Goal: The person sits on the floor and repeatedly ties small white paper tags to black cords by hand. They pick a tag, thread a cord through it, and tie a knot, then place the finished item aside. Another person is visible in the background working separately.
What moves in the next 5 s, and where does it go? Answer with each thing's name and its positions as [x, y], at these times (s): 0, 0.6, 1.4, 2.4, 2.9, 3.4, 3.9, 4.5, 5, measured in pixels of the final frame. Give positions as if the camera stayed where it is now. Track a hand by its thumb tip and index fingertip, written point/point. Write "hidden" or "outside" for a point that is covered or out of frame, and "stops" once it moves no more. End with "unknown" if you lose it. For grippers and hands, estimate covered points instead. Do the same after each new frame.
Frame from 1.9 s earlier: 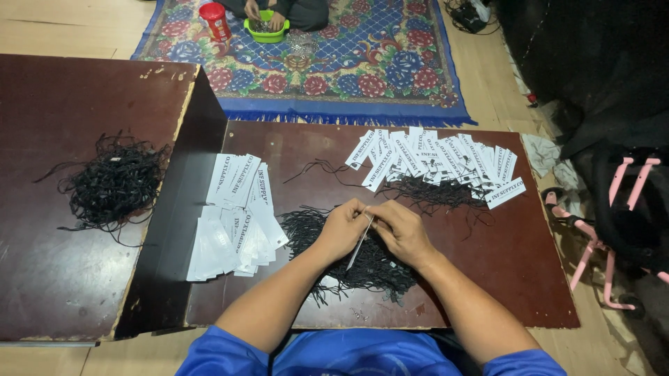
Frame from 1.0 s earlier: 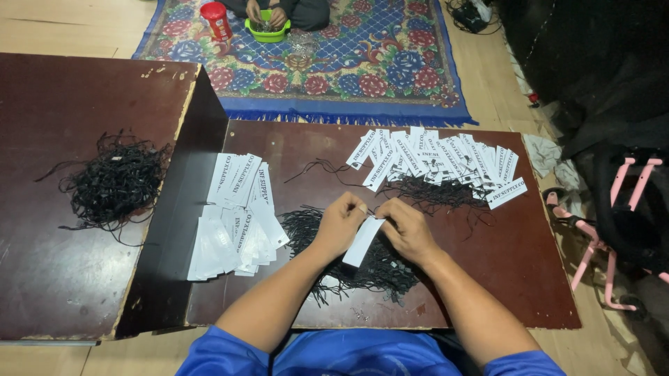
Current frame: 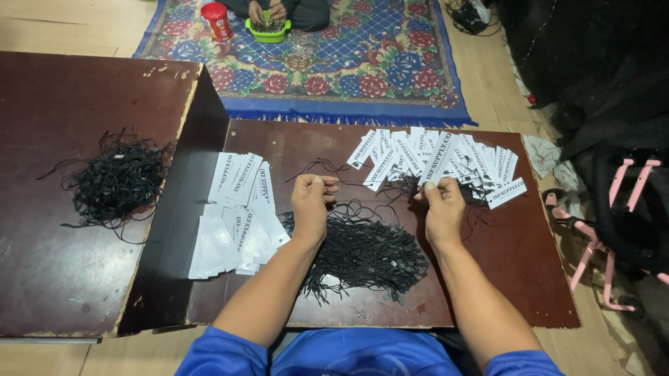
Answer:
white paper tag: [435, 162] [440, 158] [475, 156] [473, 173] stops
thin black cord: [376, 187] [381, 187] [431, 190] hidden hidden hidden hidden hidden hidden
thin black cord: hidden hidden hidden [372, 208] [373, 212] [375, 217] [385, 204] [381, 207] [384, 198]
left hand: [318, 179]/[323, 181] [323, 181]/[327, 182] [334, 185]/[338, 187] [348, 195]/[350, 199] [357, 203]/[358, 205] [378, 227]/[382, 207] [364, 212]/[360, 210] [369, 213]/[365, 213] [357, 202]/[356, 202]
right hand: [429, 185]/[430, 186] [435, 182]/[435, 184] [478, 175]/[478, 176] [394, 216]/[392, 215] [385, 222]/[391, 221] [382, 216]/[377, 214] [405, 202]/[399, 200] [398, 203]/[391, 207] [418, 193]/[411, 201]

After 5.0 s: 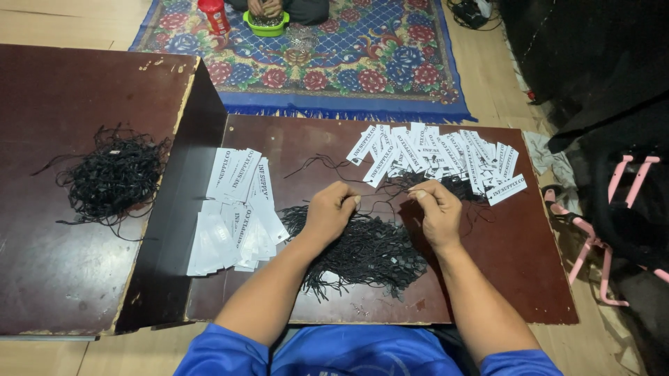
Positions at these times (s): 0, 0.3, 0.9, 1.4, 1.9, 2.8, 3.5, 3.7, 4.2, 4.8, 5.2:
thin black cord: [384, 194] [381, 191] [382, 201] [373, 212] stops
white paper tag: [243, 174] [243, 174] [243, 174] [243, 174] [243, 174] [243, 174] [243, 174] [243, 174] [243, 174] [243, 174] [248, 157]
left hand: [356, 199]/[355, 199] [349, 191]/[350, 190] [357, 198]/[363, 191] [371, 213]/[375, 201] [372, 213]/[376, 205] [372, 213]/[369, 217] [370, 212]/[369, 217] [366, 206]/[365, 210] [295, 169]/[287, 163] [246, 177]/[233, 172] [242, 171]/[240, 174]
right hand: [418, 190]/[411, 198] [416, 192]/[410, 200] [407, 195]/[407, 191] [375, 219]/[373, 219] [378, 215]/[376, 219] [375, 216]/[376, 220] [376, 216]/[375, 219] [377, 215]/[376, 219] stops

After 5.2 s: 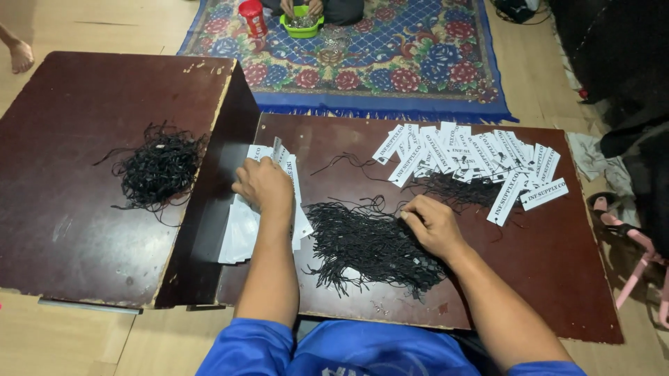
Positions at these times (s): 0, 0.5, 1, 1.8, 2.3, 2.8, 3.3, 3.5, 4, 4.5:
white paper tag: [277, 153] [279, 148] [300, 151] [334, 177] [374, 195] [387, 195] [386, 197] [382, 204] [393, 224] [393, 226]
left hand: [272, 167]/[270, 169] [277, 165]/[274, 156] [299, 166]/[297, 149] [323, 169]/[321, 152] [359, 194]/[361, 175] [373, 192]/[372, 171] [378, 189]/[378, 177] [383, 191]/[385, 182] [400, 209]/[404, 200] [403, 212]/[406, 201]

